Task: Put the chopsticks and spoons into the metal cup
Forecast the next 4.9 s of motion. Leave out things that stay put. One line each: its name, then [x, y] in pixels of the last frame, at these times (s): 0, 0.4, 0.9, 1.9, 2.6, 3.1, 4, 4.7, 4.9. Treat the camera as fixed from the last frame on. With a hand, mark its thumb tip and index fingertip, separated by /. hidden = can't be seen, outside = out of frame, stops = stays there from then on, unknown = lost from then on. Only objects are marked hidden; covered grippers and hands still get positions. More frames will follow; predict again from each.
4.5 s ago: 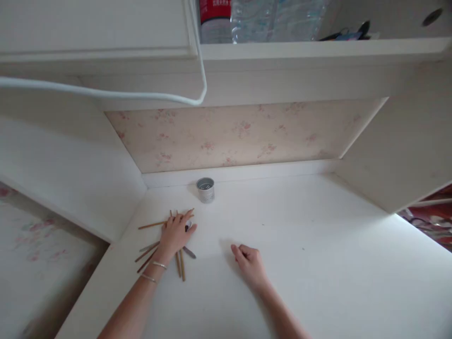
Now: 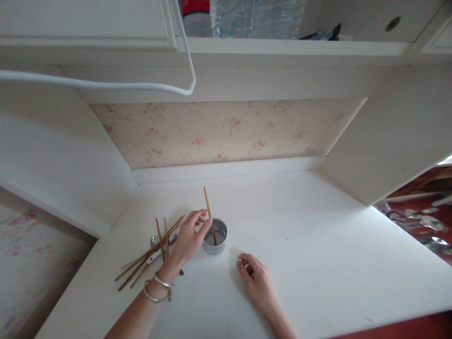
metal cup: [215, 236] [213, 236] [216, 238] [212, 248] [218, 244] stops
light wooden chopstick: [210, 216] [219, 220] stops
dark wooden chopstick: [150, 254] [150, 254] [150, 254] [190, 229] [223, 219] stops
left hand: [210, 221]/[209, 214] [220, 246]/[201, 221] [219, 253]/[204, 224] [219, 257]/[212, 228] stops
right hand: [239, 262]/[236, 261] [238, 259]/[237, 261] [152, 265]/[152, 258] [181, 214]/[176, 210] [223, 212]/[222, 211] [220, 213]/[219, 215] [217, 217]/[216, 218] stops

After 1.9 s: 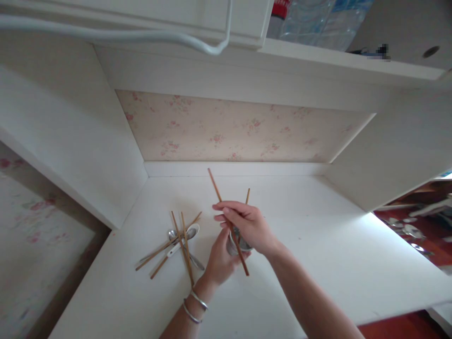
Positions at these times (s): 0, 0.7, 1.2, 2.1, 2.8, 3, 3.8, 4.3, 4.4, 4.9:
dark wooden chopstick: [229, 222] [250, 216] [247, 218] [244, 217] [242, 217] [244, 217] stops
wooden chopstick: [187, 247] [187, 247] [187, 247] [187, 247] [187, 247] [187, 247] [187, 247] [189, 246] [188, 245] [208, 202]
left hand: [250, 251]/[239, 223] [249, 251]/[234, 223] [248, 251]/[235, 223] [248, 251]/[234, 223] [249, 252]/[234, 223] [249, 252]/[234, 221] [227, 256]/[220, 237] [188, 244]/[184, 255] [187, 243]/[184, 254] [214, 218]/[215, 219]
right hand: [226, 207]/[217, 204] [255, 208]/[251, 208] [250, 210]/[245, 211] [246, 213]/[241, 215] [245, 213]/[239, 217] [246, 214]/[240, 216] [270, 228]/[263, 224] [265, 232]/[260, 229] stops

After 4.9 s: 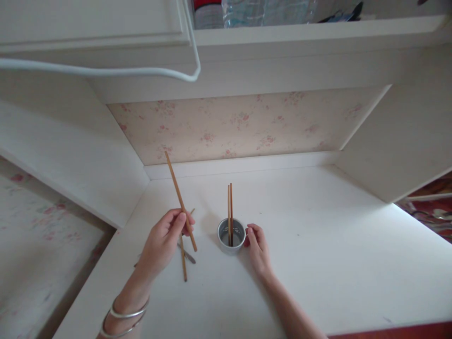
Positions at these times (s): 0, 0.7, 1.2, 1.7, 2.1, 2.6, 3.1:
wooden chopstick: [181, 201] [213, 199] [221, 203] [227, 213] stops
wooden chopstick: [183, 256] [183, 256] [183, 256] [183, 256] [183, 256] [183, 256] [177, 239]
left hand: [184, 216]/[190, 217] [220, 210]/[218, 205] [225, 208]/[225, 209] [227, 212]/[228, 214] [229, 209]/[228, 209] [217, 241]/[212, 224] [234, 248]/[224, 228]
right hand: [250, 229]/[247, 227] [249, 229]/[247, 227] [249, 230]/[246, 225] [248, 229]/[245, 226] [249, 229]/[245, 227] [281, 224]/[280, 224] [173, 249]/[176, 250]

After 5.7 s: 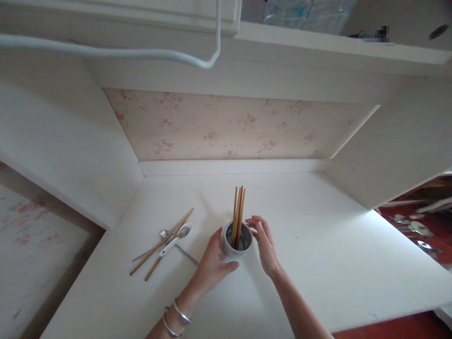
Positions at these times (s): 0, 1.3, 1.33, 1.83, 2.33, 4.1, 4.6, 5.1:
metal cup: [237, 240] [239, 238] [239, 238] [239, 238] [239, 238] hidden hidden [225, 246]
wooden chopstick: [155, 250] [202, 201] [205, 198] [228, 208] [234, 218] hidden hidden hidden
wooden chopstick: [169, 245] [169, 245] [169, 245] [169, 245] [169, 245] [167, 247] [174, 222] [181, 196]
left hand: [236, 265]/[223, 230] [207, 203]/[202, 202] [211, 201]/[206, 199] [232, 213]/[230, 211] [235, 221]/[236, 224] unknown
right hand: [260, 223]/[252, 219] [263, 232]/[253, 232] [263, 231]/[253, 232] [266, 231]/[257, 230] [265, 230]/[257, 229] [179, 217]/[185, 213] unknown

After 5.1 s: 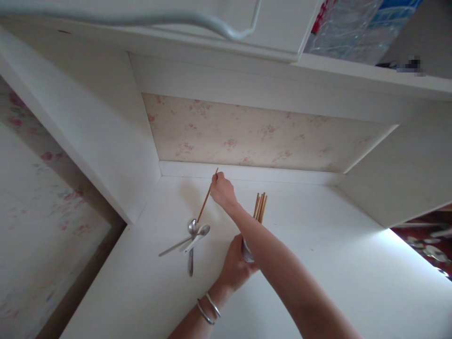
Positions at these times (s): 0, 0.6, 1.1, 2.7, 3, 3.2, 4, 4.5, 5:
metal cup: [249, 250] [258, 245] [258, 246] [259, 247] stops
wooden chopstick: [207, 197] [292, 197] [266, 223] hidden hidden hidden hidden hidden hidden
round-bowled metal spoon: [184, 242] [184, 242] [184, 242] [184, 242] [188, 240] [191, 239] [214, 218] [248, 219] [250, 226]
left hand: [267, 264]/[256, 236] [270, 263]/[255, 233] [269, 263]/[255, 233] [217, 242]/[216, 241] [188, 240]/[188, 244] [192, 239]/[192, 244] [220, 215]/[214, 218] [253, 214]/[247, 213] [256, 225]/[254, 228]
right hand: [216, 176]/[215, 180] [308, 180]/[301, 182] [271, 206]/[264, 207] [255, 262]/[258, 232] stops

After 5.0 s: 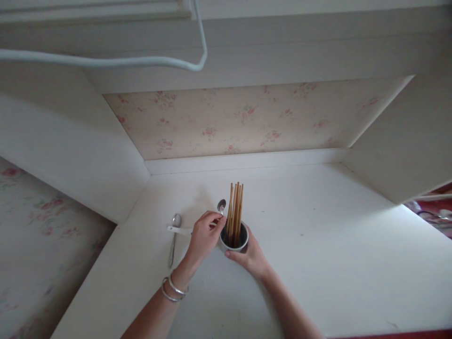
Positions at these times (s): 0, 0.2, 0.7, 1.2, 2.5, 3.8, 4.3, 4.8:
metal cup: [234, 237] [235, 239] [228, 239] [224, 233] [229, 237] [232, 238] stops
metal spoon with patterned handle: [174, 240] [174, 240] [174, 240] [164, 241] [152, 204] [238, 227] stops
white ceramic spoon: [183, 231] [183, 231] [183, 231] [183, 231] [183, 231] [183, 231] [188, 232] [193, 218]
left hand: [225, 217]/[226, 219] [227, 229]/[224, 220] [236, 256]/[226, 221] [228, 248]/[222, 221] [226, 247]/[227, 226] [240, 252]/[228, 221] [192, 231]/[195, 226] [197, 219]/[197, 216]
right hand: [227, 254]/[234, 221] [226, 254]/[233, 222] [238, 253]/[245, 227] [175, 221]/[180, 223] [159, 193]/[162, 195] [237, 243]/[246, 219] unknown

